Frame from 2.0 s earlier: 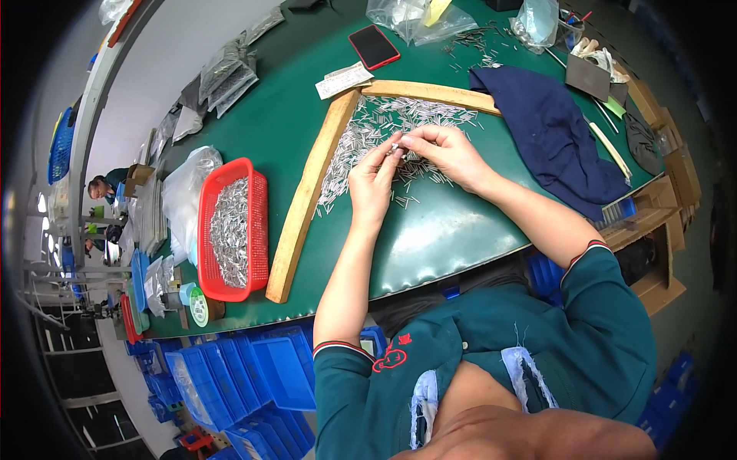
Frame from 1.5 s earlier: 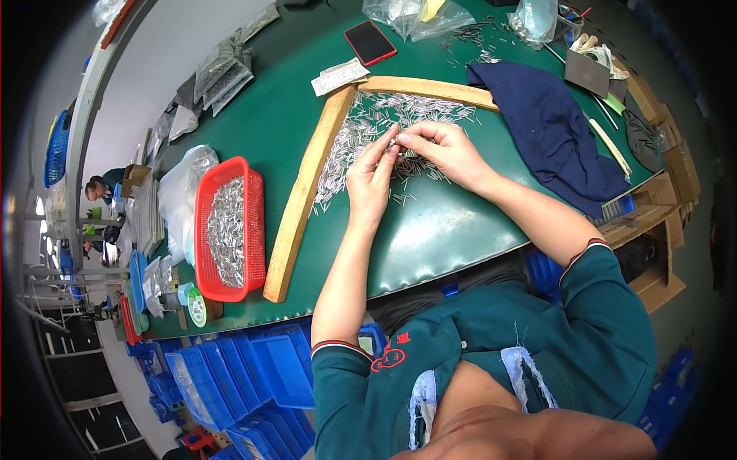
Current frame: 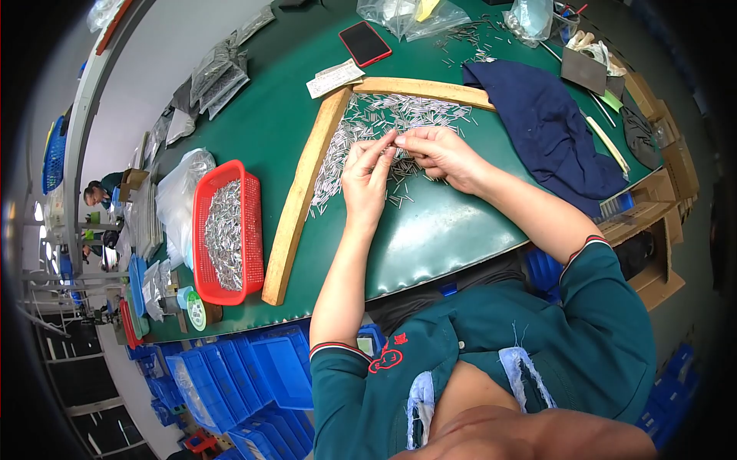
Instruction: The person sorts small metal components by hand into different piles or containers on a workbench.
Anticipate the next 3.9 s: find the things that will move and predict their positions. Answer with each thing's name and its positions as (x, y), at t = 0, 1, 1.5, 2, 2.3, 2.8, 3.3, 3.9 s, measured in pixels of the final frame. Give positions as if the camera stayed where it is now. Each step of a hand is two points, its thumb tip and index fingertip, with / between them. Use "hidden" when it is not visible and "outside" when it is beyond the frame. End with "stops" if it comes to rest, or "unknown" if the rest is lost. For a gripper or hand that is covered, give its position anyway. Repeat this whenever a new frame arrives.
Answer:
handful of small metal pins: (395, 143) (399, 145) (410, 149) (407, 147) (405, 145) (409, 142) (423, 148) (390, 148)
left hand: (393, 150)/(392, 133) (392, 152)/(391, 130) (393, 153)/(389, 130) (396, 163)/(383, 123) (404, 163)/(379, 126) (377, 175)/(359, 161) (369, 158)/(364, 155) (386, 155)/(377, 139)
right hand: (402, 139)/(400, 148) (404, 135)/(405, 146) (406, 133)/(405, 147) (395, 159)/(397, 159) (402, 136)/(404, 149) (405, 128)/(405, 142) (406, 128)/(407, 144) (397, 149)/(394, 153)

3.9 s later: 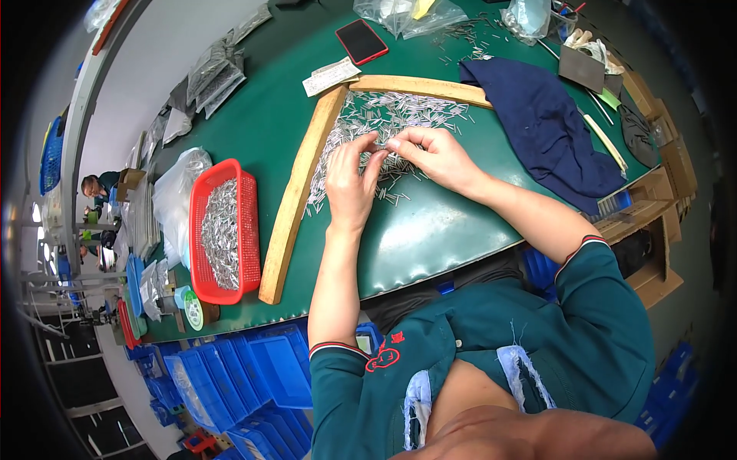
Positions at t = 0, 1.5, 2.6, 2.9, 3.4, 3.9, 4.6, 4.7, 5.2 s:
handful of small metal pins: (387, 146) (419, 148) (389, 141) (398, 143) (414, 145) (423, 149) (387, 144) (387, 145) (420, 149)
left hand: (383, 153)/(374, 136) (381, 152)/(377, 147) (384, 149)/(384, 135) (386, 150)/(385, 137) (379, 154)/(371, 140) (376, 163)/(373, 156) (384, 155)/(382, 148) (384, 154)/(382, 146) (380, 148)/(381, 134)
right hand: (394, 147)/(391, 151) (401, 130)/(401, 147) (396, 136)/(388, 141) (393, 143)/(390, 147) (401, 130)/(400, 142) (402, 130)/(403, 145) (394, 140)/(393, 150) (393, 141)/(390, 150) (401, 135)/(394, 146)

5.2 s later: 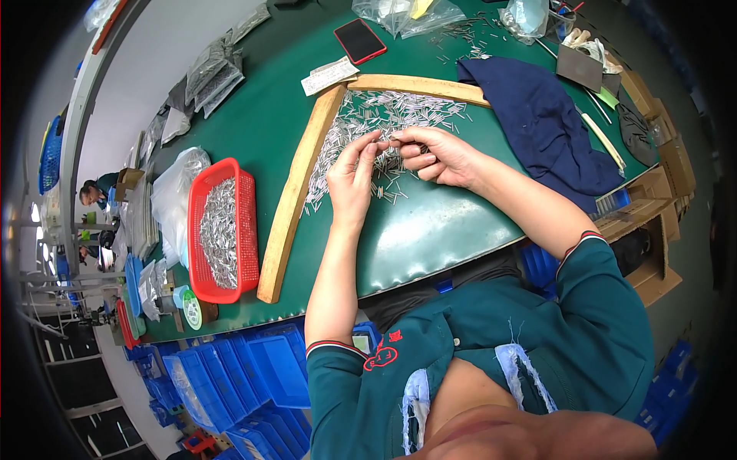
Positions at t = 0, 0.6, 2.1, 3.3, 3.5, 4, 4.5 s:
handful of small metal pins: (417, 147) (408, 148) (385, 136) (402, 137) (405, 138) (424, 137) (420, 137)
left hand: (377, 147)/(378, 133) (382, 151)/(368, 124) (381, 146)/(378, 140) (387, 149)/(384, 136) (382, 148)/(380, 135) (377, 144)/(377, 132) (391, 154)/(370, 116)
right hand: (398, 134)/(391, 145) (395, 132)/(398, 146) (391, 133)/(392, 141) (390, 136)/(389, 140) (399, 122)/(403, 133) (406, 113)/(410, 129) (390, 136)/(391, 144)

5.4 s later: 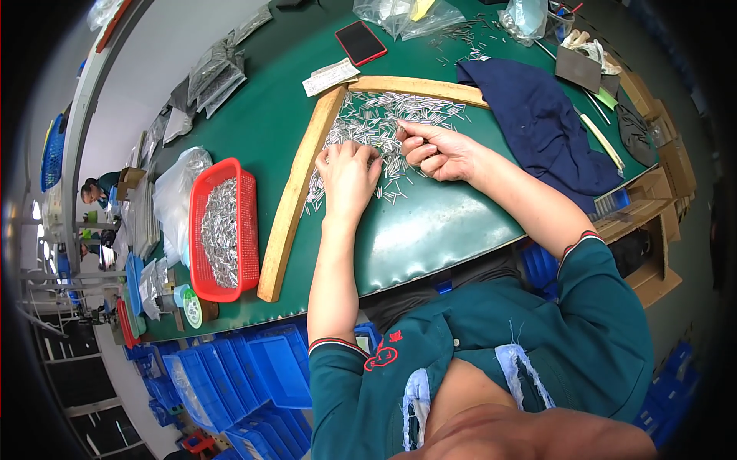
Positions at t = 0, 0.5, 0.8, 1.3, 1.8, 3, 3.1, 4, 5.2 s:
handful of small metal pins: (412, 137) (419, 141) (389, 139) (401, 138) (413, 138) hidden hidden (389, 142) (410, 140)
left hand: (378, 162)/(372, 155) (376, 148)/(372, 145) (389, 153)/(382, 144) (391, 154)/(384, 122) (390, 163)/(369, 146) (381, 149)/(379, 129) (382, 148)/(379, 128) (379, 144)/(381, 137) (371, 164)/(363, 157)
right hand: (402, 120)/(405, 134) (401, 123)/(403, 136) (394, 137)/(395, 147) (392, 145)/(398, 156) (402, 120)/(401, 135) (391, 141)/(392, 148) (391, 140)/(390, 145) (394, 134)/(385, 139) (400, 124)/(399, 137)

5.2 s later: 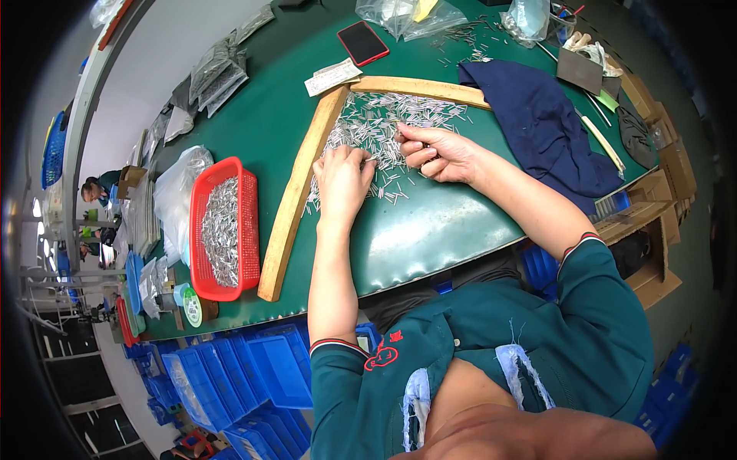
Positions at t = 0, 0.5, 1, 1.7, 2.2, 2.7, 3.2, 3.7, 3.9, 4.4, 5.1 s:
handful of small metal pins: (411, 140) (416, 149) (385, 142) (398, 145) (412, 143) (425, 142) (390, 142) (396, 141) (405, 144) (420, 141) (439, 121)
left hand: (372, 164)/(365, 157) (376, 150)/(377, 142) (379, 148)/(379, 139) (392, 152)/(387, 141) (385, 164)/(380, 154) (376, 145)/(373, 138) (387, 151)/(381, 145) (386, 146)/(385, 136) (378, 144)/(380, 131) (378, 144)/(372, 137) (397, 170)/(381, 135)
right hand: (401, 125)/(400, 138) (398, 134)/(399, 145) (394, 139)/(390, 146) (397, 134)/(399, 144) (402, 126)/(397, 137) (411, 123)/(408, 134) (394, 136)/(397, 151) (399, 131)/(398, 142) (400, 131)/(399, 143) (407, 118)/(408, 137) (424, 94)/(427, 110)

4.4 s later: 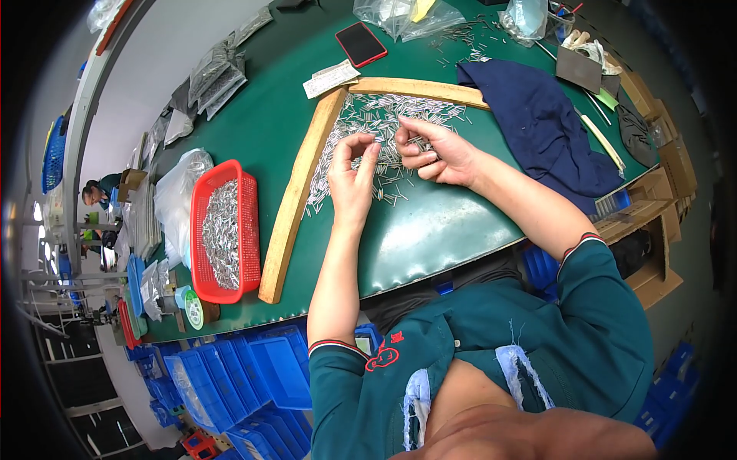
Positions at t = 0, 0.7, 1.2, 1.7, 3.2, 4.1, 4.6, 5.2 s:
handful of small metal pins: (419, 143) (438, 122) (451, 108) (385, 138) (384, 144) (384, 143) (387, 145) (405, 147)
left hand: (377, 146)/(370, 139) (396, 171)/(380, 136) (399, 143)/(399, 132) (381, 144)/(377, 138) (382, 148)/(381, 137) (384, 148)/(383, 135) (387, 150)/(387, 136) (388, 151)/(390, 136)
right hand: (405, 120)/(406, 138) (422, 95)/(425, 111) (450, 73)/(441, 85) (390, 138)/(394, 147) (395, 151)/(396, 143) (396, 149)/(395, 141) (393, 149)/(393, 143) (399, 132)/(399, 147)

